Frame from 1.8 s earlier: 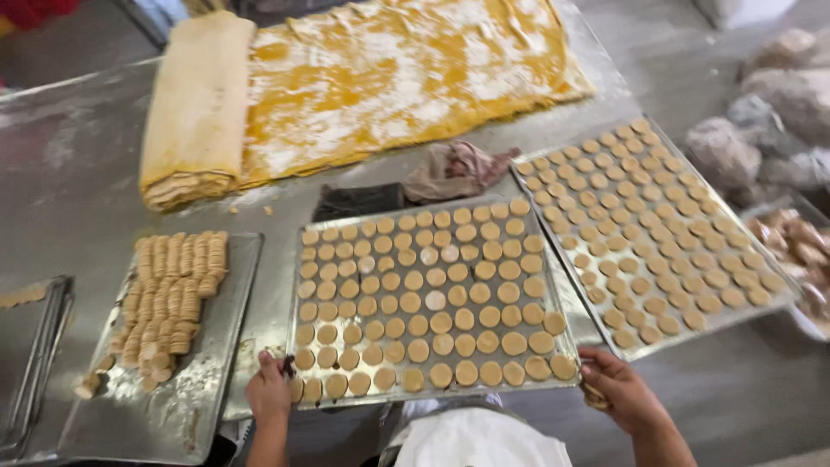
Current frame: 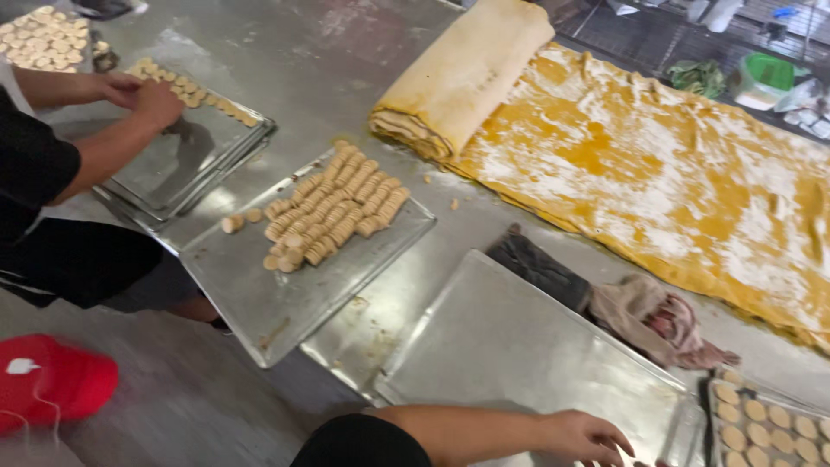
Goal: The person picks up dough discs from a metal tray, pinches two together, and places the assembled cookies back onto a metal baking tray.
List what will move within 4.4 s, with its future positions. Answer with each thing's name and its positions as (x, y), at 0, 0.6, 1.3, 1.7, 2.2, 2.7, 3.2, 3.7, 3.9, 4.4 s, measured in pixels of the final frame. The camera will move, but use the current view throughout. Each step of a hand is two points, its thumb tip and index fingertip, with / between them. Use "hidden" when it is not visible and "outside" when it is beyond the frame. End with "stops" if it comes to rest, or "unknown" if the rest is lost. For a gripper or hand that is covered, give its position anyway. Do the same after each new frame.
round dough disc: hidden (474, 299) (495, 252) (483, 251) stops
small stack of dough discs: hidden hidden hidden hidden (387, 207) (384, 206) (450, 321) (523, 335) (528, 326) (551, 296)
left hand: (611, 454)/(623, 450) (470, 293)/(475, 286) (493, 246)/(494, 244) (459, 252)/(464, 245) (376, 222)/(387, 217) (380, 224)/(388, 220) (451, 339)/(462, 297) (490, 312)/(507, 294) (500, 283)/(510, 275) (510, 262)/(525, 254)
right hand: (602, 441)/(611, 435) (494, 312)/(501, 311) (516, 260)/(518, 258) (532, 275)/(538, 265) (515, 277)/(524, 267) (447, 351)/(459, 334) (462, 334)/(475, 316) (520, 336)/(525, 332) (526, 328)/(530, 320) (545, 297)/(557, 291)

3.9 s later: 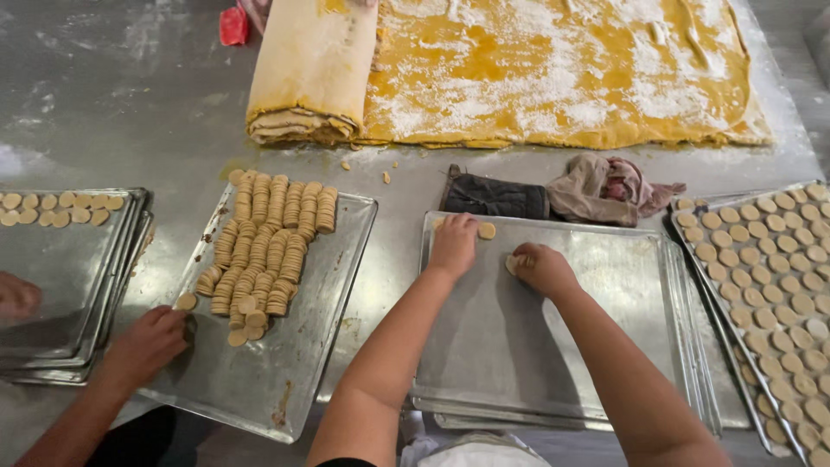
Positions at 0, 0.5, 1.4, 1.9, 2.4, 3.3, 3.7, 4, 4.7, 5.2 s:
small stack of dough discs: (517, 263) (523, 226) (527, 210) (543, 216) (565, 218) (573, 222) (585, 216) (585, 221) (597, 229) (606, 223)
left hand: (473, 238)/(478, 226) (472, 213)/(481, 199) (503, 223)/(513, 194) (511, 226)/(511, 212) (532, 221)/(535, 217) (552, 228)/(557, 221) (553, 227)/(559, 225) (559, 228)/(560, 226) (574, 225)/(579, 222) (584, 223)/(586, 218)
right hand: (516, 266)/(516, 257) (518, 230)/(525, 218) (525, 213)/(532, 204) (540, 215)/(546, 208) (559, 215)/(562, 216) (569, 230)/(573, 219) (574, 224)/(578, 215) (578, 223)/(586, 215) (595, 226)/(593, 223) (597, 225)/(601, 214)

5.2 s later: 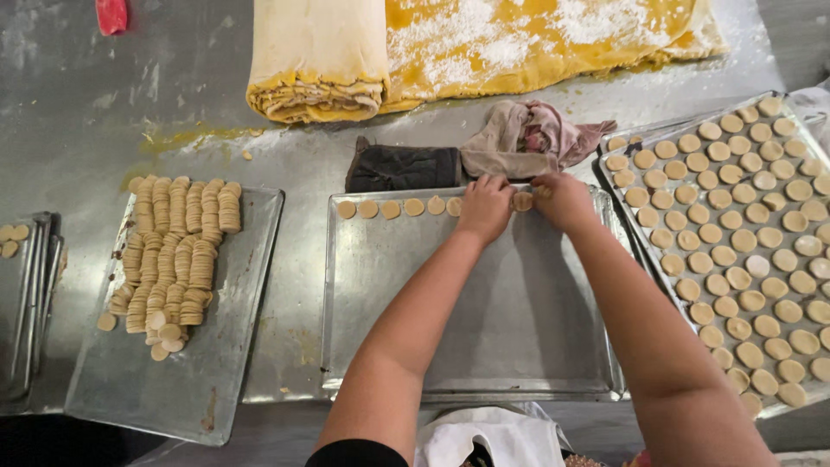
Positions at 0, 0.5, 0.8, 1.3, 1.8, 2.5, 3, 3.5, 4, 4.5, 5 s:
small stack of dough discs: (539, 195) (551, 200) (549, 195) (584, 195) (522, 222) (377, 222) hidden hidden hidden hidden hidden
small stack of dough discs: hidden hidden hidden hidden hidden (209, 226) (209, 226) (191, 227) (256, 290) (371, 243) (362, 243)
left hand: (511, 201)/(514, 195) (516, 209)/(518, 197) (536, 198)/(541, 187) (559, 197)/(555, 194) (504, 227)/(507, 211) (351, 220)/(349, 215) (273, 218)/(271, 203) (251, 217)/(250, 205) (341, 271)/(321, 244) (383, 246)/(373, 228) (389, 237)/(391, 228)
right hand: (531, 198)/(535, 185) (547, 205)/(559, 186) (549, 196)/(562, 183) (582, 190)/(593, 186) (524, 223)/(521, 209) (378, 217)/(376, 210) (425, 265)/(436, 266) (397, 313)/(403, 304) (349, 275)/(351, 251) (413, 235)/(415, 216) (409, 235)/(402, 217)

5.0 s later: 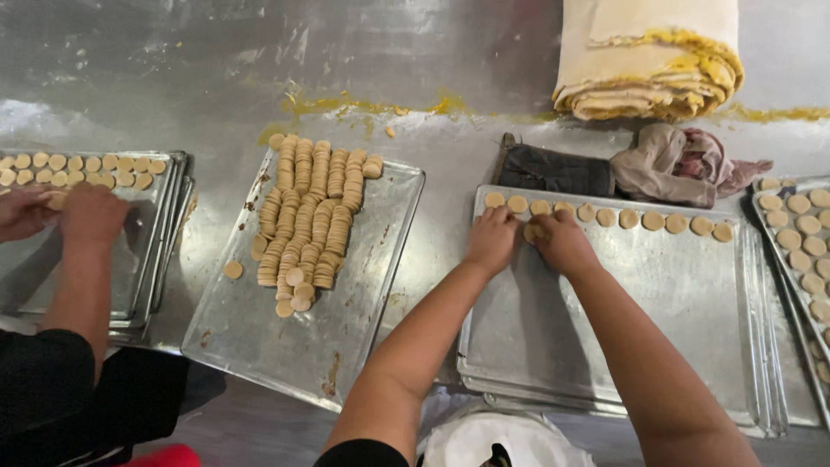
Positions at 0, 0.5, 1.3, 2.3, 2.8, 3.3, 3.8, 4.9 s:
small stack of dough discs: (534, 232) (537, 222) (558, 219) (581, 227) (602, 233) (613, 228) (628, 236) (662, 246)
left hand: (514, 235)/(518, 226) (526, 236)/(531, 216) (533, 232)/(533, 219) (563, 227)/(576, 219) (578, 233)/(585, 224) (580, 235)/(580, 231) (589, 242)/(591, 233) (608, 255)/(622, 226)
right hand: (535, 237)/(532, 217) (540, 228)/(544, 212) (560, 222)/(568, 209) (576, 237)/(591, 226) (585, 242)/(602, 234) (602, 237)/(614, 232) (616, 243)/(627, 238) (639, 249)/(649, 247)

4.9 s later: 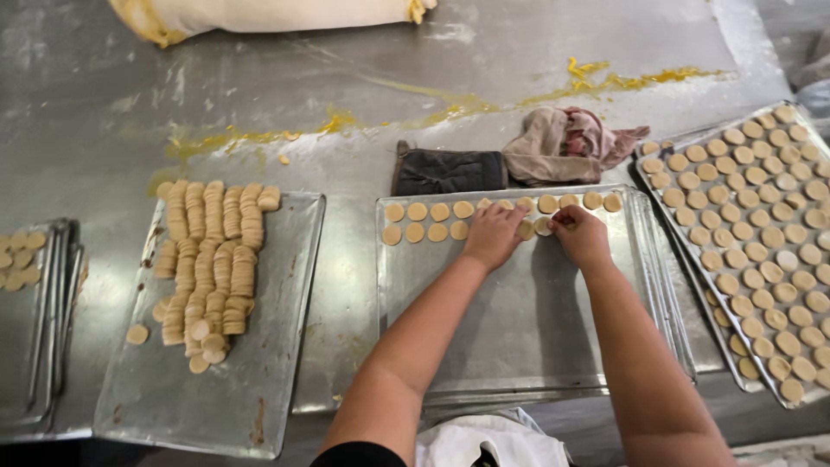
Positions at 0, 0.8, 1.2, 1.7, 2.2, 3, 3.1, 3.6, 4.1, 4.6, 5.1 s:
small stack of dough discs: (558, 224) (523, 277) (522, 261) (572, 229) (587, 216) (607, 204) (606, 204) (606, 205) (607, 216) (608, 230) (606, 212)
left hand: (523, 238)/(528, 209) (514, 282)/(516, 265) (517, 258)/(515, 242) (542, 228)/(533, 212) (539, 222)/(531, 209) (565, 231)/(553, 220) (567, 232)/(556, 220) (572, 235)/(561, 223) (598, 227)/(598, 216) (613, 239)/(604, 225) (570, 232)/(563, 228)
right hand: (551, 225)/(560, 220) (523, 266)/(514, 262) (529, 260)/(530, 251) (575, 228)/(578, 222) (582, 212)/(590, 204) (611, 207)/(613, 194) (611, 208)/(613, 194) (610, 207)/(614, 202) (616, 220)/(619, 212) (615, 239)/(614, 231) (611, 211)/(616, 205)

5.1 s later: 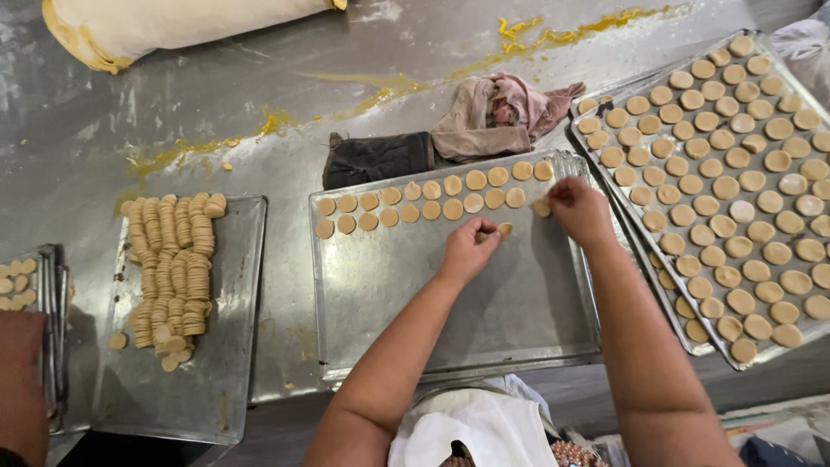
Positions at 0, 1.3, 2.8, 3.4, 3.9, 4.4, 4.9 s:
small stack of dough discs: (543, 206) (563, 196) (334, 299) (352, 277) hidden hidden hidden
left hand: (500, 235)/(495, 230) (544, 205)/(549, 196) (329, 306)/(332, 299) (333, 280)/(330, 275) (326, 253)/(323, 249) (263, 295)/(259, 288) (204, 357)/(199, 350)
right hand: (548, 204)/(554, 197) (571, 186)/(580, 181) (337, 315)/(340, 300) (362, 274)/(368, 267) (353, 248)/(353, 242) (286, 257)/(286, 243) (223, 219)/(216, 191)

